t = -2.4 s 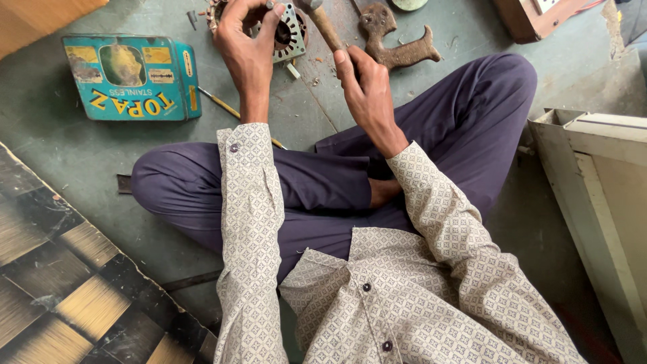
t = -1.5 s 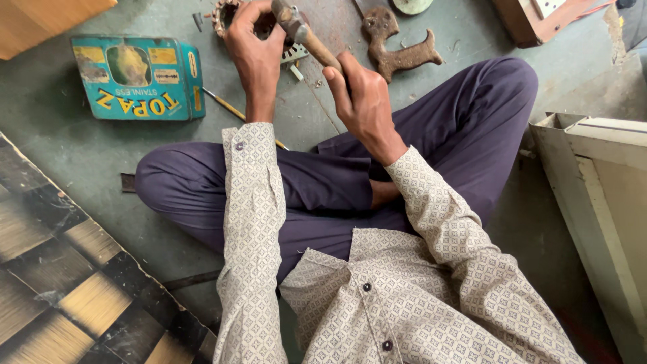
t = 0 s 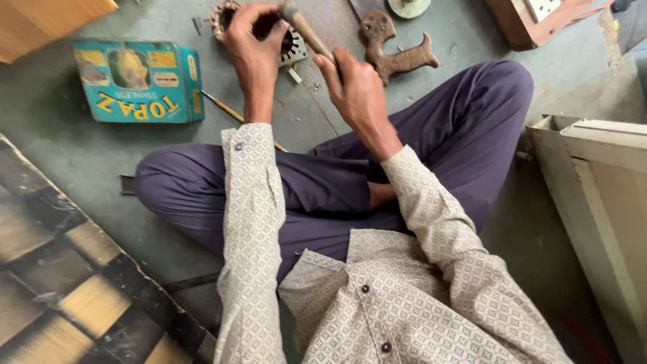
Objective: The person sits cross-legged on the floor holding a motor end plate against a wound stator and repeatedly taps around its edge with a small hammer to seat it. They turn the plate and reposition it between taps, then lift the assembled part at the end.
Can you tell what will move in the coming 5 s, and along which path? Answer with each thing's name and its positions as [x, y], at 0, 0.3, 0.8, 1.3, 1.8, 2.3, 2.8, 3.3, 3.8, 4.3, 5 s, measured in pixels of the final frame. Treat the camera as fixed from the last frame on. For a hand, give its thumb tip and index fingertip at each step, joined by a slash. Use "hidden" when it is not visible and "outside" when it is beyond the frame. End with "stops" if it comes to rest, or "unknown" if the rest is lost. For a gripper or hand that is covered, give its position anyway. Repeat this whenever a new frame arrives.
small wooden-handled hammer: [315, 41] [314, 43] [325, 52] [337, 43] [348, 41] [331, 44] [360, 38] [359, 46] [347, 32] [342, 40] [332, 42]
square slotted metal stator core: [288, 43] [288, 43] [288, 43] [285, 38] [289, 35] [295, 42] [288, 35] [289, 32] [284, 36] [254, 54] [283, 66]
left hand: [283, 21]/[275, 12] [285, 22]/[275, 13] [251, 22]/outside [304, 61]/[277, 10] [308, 54]/[277, 6] [312, 56]/[287, 3] [310, 50]/[277, 5] [312, 49]/[277, 0] [311, 47]/[270, 5] [218, 40]/[253, 17] [277, 61]/[278, 35]
right hand: [323, 63]/[340, 74] [322, 61]/[340, 71] [322, 64]/[338, 75] [339, 60]/[351, 75] [348, 59]/[359, 75] [340, 61]/[354, 79] [361, 57]/[363, 76] [356, 58]/[359, 73] [357, 53]/[356, 79] [321, 61]/[332, 76] [312, 62]/[324, 68]

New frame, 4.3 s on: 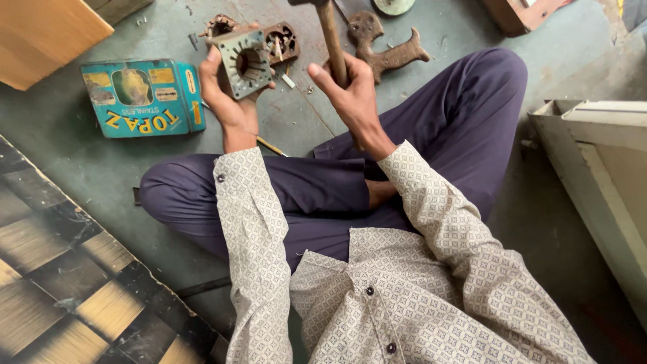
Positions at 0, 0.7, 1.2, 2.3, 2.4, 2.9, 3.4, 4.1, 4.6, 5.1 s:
small wooden-handled hammer: [333, 42] [324, 46] [317, 41] [301, 85] [307, 92] [300, 71] [316, 87] [365, 23] [340, 29] [340, 29]
square slotted metal stator core: [246, 64] [276, 73] [230, 67] [241, 61] [233, 61] [244, 58] [244, 60] [278, 44] stops
left hand: [213, 53]/[245, 29] [271, 69]/[272, 44] [193, 64]/[218, 36] [199, 53]/[232, 30] [193, 56]/[228, 34] [195, 51]/[241, 22] [201, 52]/[237, 24] [305, 45]/[276, 2] [272, 21]/[265, 19] [209, 17]/[221, 21]
right hand: [313, 65]/[326, 78] [305, 66]/[318, 71] [294, 49]/[300, 53] [307, 99]/[317, 108] [308, 101]/[314, 110] [315, 87]/[321, 93] [319, 91]/[324, 100] [368, 43]/[354, 67] [344, 48]/[340, 71] [343, 48]/[340, 72]

